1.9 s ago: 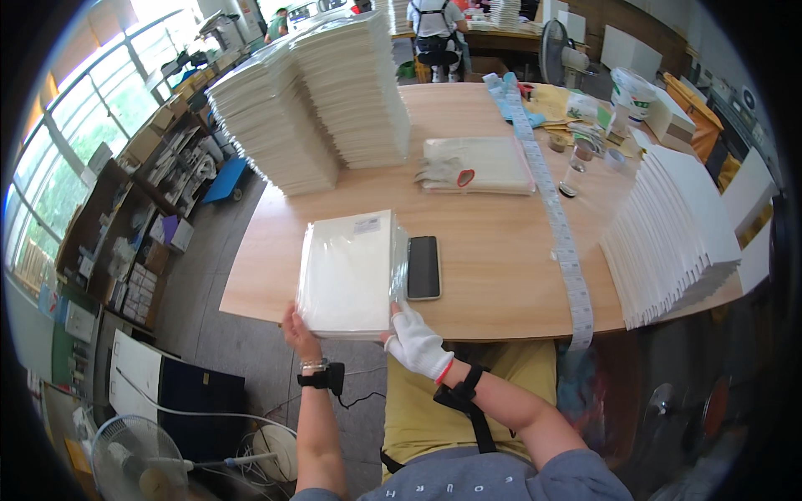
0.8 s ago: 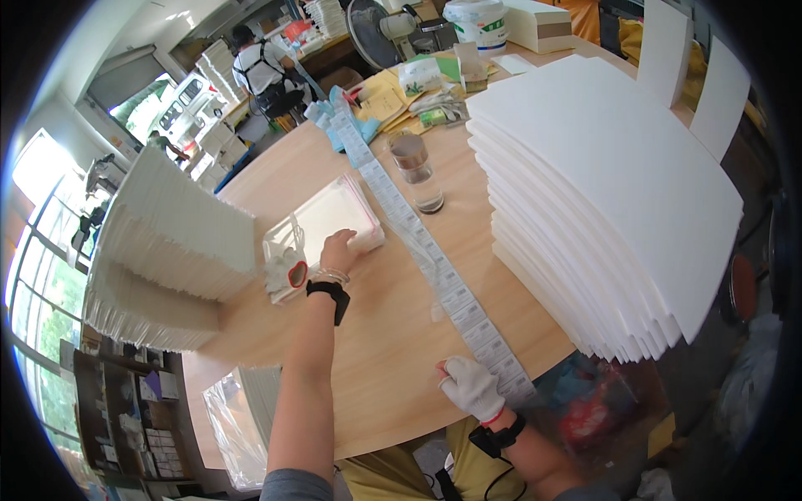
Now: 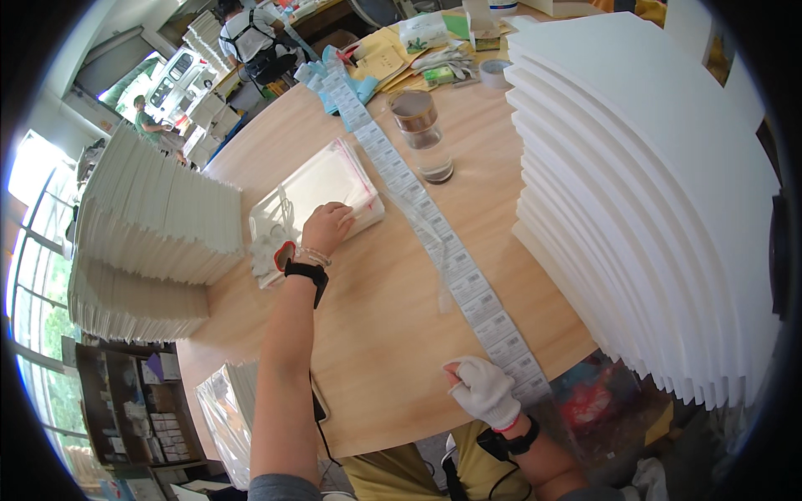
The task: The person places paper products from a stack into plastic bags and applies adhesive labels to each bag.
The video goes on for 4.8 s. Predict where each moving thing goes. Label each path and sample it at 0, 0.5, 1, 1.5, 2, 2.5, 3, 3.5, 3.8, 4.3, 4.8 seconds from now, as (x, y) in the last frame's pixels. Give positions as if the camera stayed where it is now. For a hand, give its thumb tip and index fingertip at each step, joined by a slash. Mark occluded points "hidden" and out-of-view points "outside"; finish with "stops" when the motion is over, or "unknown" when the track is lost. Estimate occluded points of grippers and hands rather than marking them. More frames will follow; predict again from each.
left hand: (352, 220)/(348, 212) (339, 211)/(340, 201) (343, 211)/(332, 195) (358, 212)/(346, 199) (362, 204)/(357, 192) (359, 201)/(354, 195) (360, 196)/(353, 192) stops

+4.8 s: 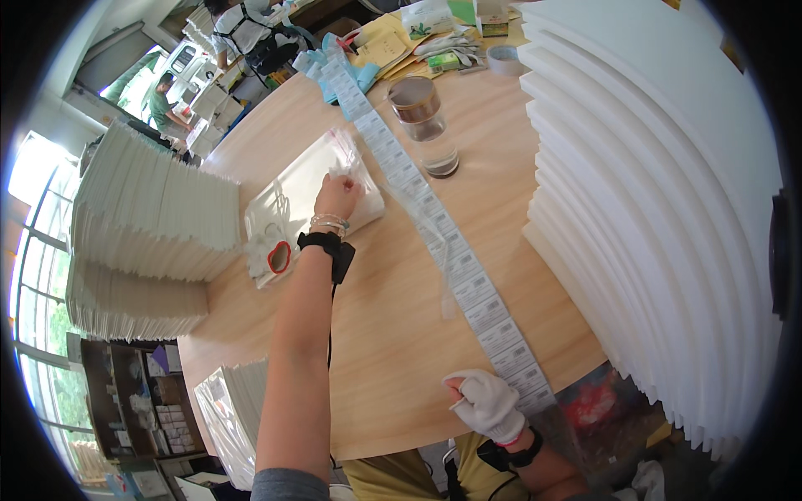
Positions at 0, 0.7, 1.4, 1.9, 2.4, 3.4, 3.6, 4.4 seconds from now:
bunch of clear plastic bags: (315, 190) (316, 190) (309, 192) (244, 166) (298, 225) (351, 381) (350, 380) (335, 409)
left hand: (359, 186)/(351, 186) (349, 180)/(348, 175) (328, 175)/(322, 164) (205, 167)/(190, 156) (243, 270)/(220, 237) (378, 430)/(377, 419) (382, 425)/(373, 408) (378, 415)/(362, 400)
right hand: (458, 399)/(457, 386) (459, 400)/(458, 387) (457, 400)/(457, 389) (458, 396)/(459, 386) (456, 381)/(455, 369) (461, 387)/(456, 382) (458, 385)/(464, 383) (532, 439)/(533, 427)

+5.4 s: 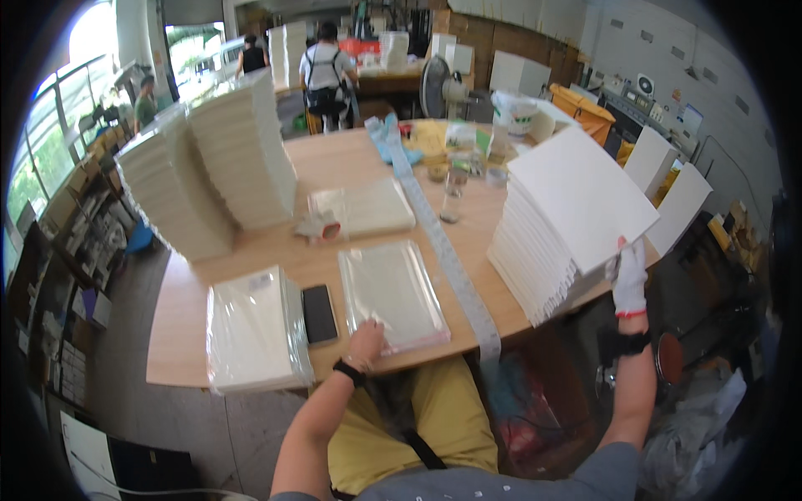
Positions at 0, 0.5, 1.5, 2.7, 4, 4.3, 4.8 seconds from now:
white paper booklet: (583, 194) (445, 365) (434, 358) (410, 327) (407, 341) stops
clear plastic bag: (392, 296) (389, 290) (407, 324) (411, 331) stops
left hand: (383, 342)/(376, 334) (374, 336)/(371, 324) (426, 388)/(428, 383) (377, 393)/(388, 395) (374, 386)/(377, 389) (393, 374)/(391, 368) (481, 344)/(469, 354)
right hand: (621, 240)/(619, 238) (498, 381)/(492, 378) (457, 395)/(456, 392) (561, 342)/(562, 347) (476, 358)/(480, 355) (499, 350)/(501, 351) (510, 360)/(513, 355)

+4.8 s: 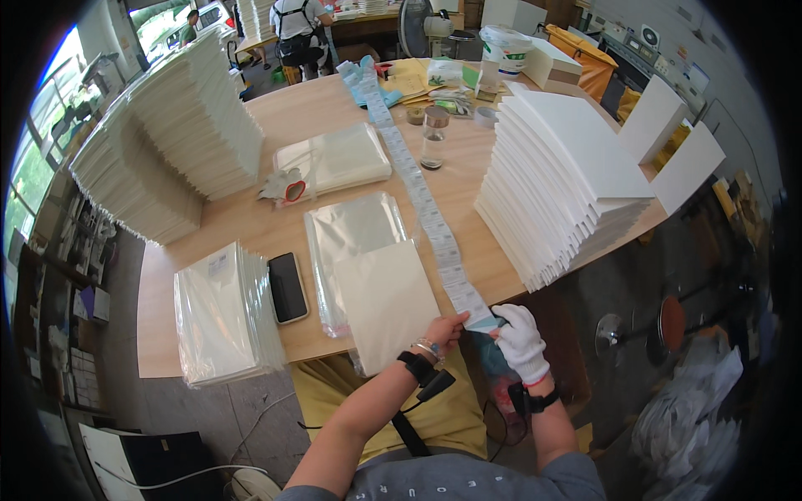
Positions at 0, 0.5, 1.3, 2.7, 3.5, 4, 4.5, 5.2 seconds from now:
white paper booklet: (388, 304) (389, 309) (381, 306) (214, 315) stops
white paper booklet: (589, 142) (589, 142) (589, 142) (589, 142) (610, 143) (429, 362) (432, 327) (393, 286)
clear plastic bag: (388, 304) (389, 309) (381, 306) (214, 315) stops
clear plastic bag: hidden hidden hidden (364, 264) (364, 264) (362, 257) (357, 257) (392, 289)
small barcode label: (482, 326) (402, 260) (392, 257) (221, 266) stops
left hand: (467, 312)/(454, 325) (366, 362)/(360, 353) (350, 359)/(341, 335) (306, 386)/(306, 373) (366, 329)/(368, 316) (360, 301)/(357, 296) (363, 312)/(368, 317) (411, 363)/(416, 359)
right hand: (499, 336)/(502, 331) (415, 247)/(414, 246) (431, 336)/(429, 319) (651, 214)/(650, 208) (664, 196)/(659, 194) (508, 349)/(497, 339) (493, 353)/(490, 341) (439, 336)/(435, 328)

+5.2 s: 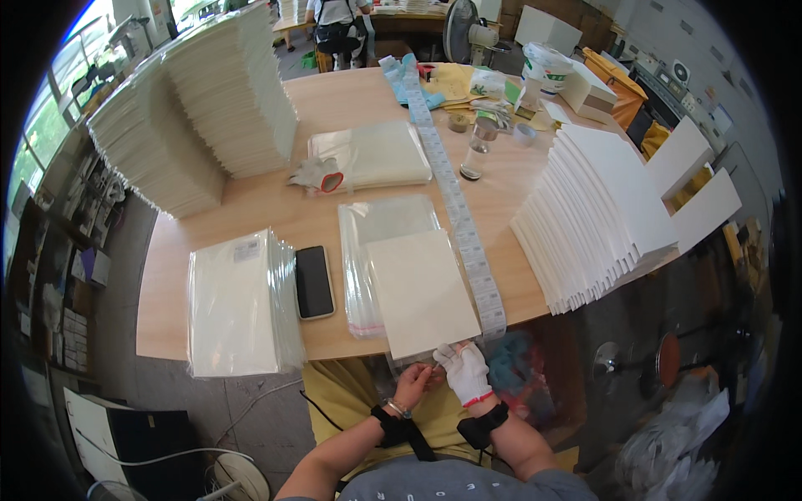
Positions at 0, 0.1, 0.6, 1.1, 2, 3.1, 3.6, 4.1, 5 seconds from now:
white paper booklet: (422, 293) (421, 292) (419, 294) (420, 299) (416, 306) (421, 313) (421, 313) (422, 313) (239, 294)
clear plastic bag: (422, 297) (421, 297) (421, 300) (421, 304) (417, 306) (421, 313) (421, 313) (422, 313) (239, 294)
long strip of barcode labels: (449, 187) (449, 187) (449, 187) (449, 187) (449, 187) (462, 211) (456, 190) stops
small barcode label: hidden hidden hidden hidden (493, 327) (507, 342) (431, 265) (435, 264) (257, 240)
left hand: (429, 371)/(433, 367) (423, 370)/(421, 362) (380, 367)/(395, 368) (370, 370)/(377, 358) (374, 356)/(374, 367) (488, 333)/(481, 344) (368, 370)/(364, 364) (396, 365)/(390, 349) (193, 351)/(185, 329)
right hand: (463, 348)/(459, 339) (462, 350)/(458, 338) (392, 380)/(394, 375) (532, 377)/(533, 373) (468, 344)/(474, 338) (523, 349)/(523, 341) (447, 257)/(443, 256) (462, 278)/(471, 268) (283, 330)/(282, 323)

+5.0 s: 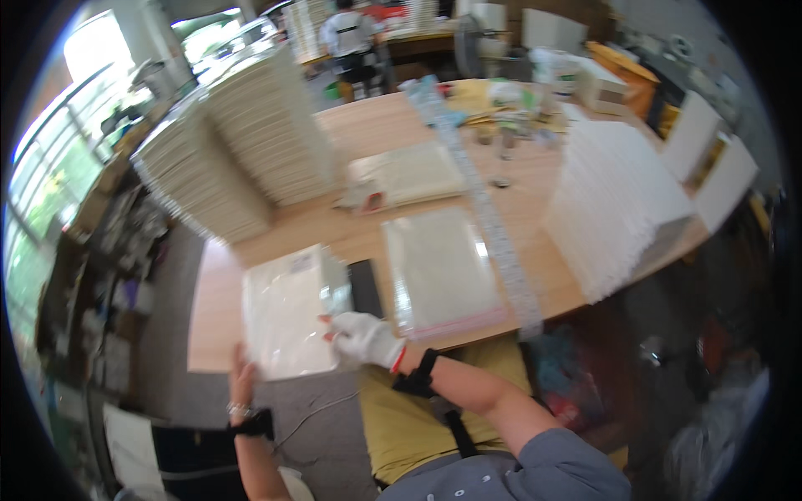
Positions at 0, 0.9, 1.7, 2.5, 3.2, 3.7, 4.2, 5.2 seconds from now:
white paper booklet: (639, 173) (619, 156) (509, 364) (499, 337) (498, 326) (498, 330) (485, 345) (453, 302)
clear plastic bag: (442, 273) (442, 273) (435, 267) (434, 266) (431, 257) (431, 260) (453, 297) (460, 304)
left hand: (245, 371)/(235, 352) (432, 323)/(429, 314) (436, 313)/(427, 305) (430, 314)/(431, 302) (421, 304)/(426, 301) (430, 311)/(431, 311) (474, 368)/(473, 361) (428, 361)/(431, 370)
right hand: (333, 338)/(331, 333) (681, 194)/(671, 199) (573, 364)/(560, 353) (561, 344)/(550, 337) (550, 350)/(545, 341) (544, 362)/(541, 352) (514, 391)/(514, 386) (511, 338)/(515, 332)

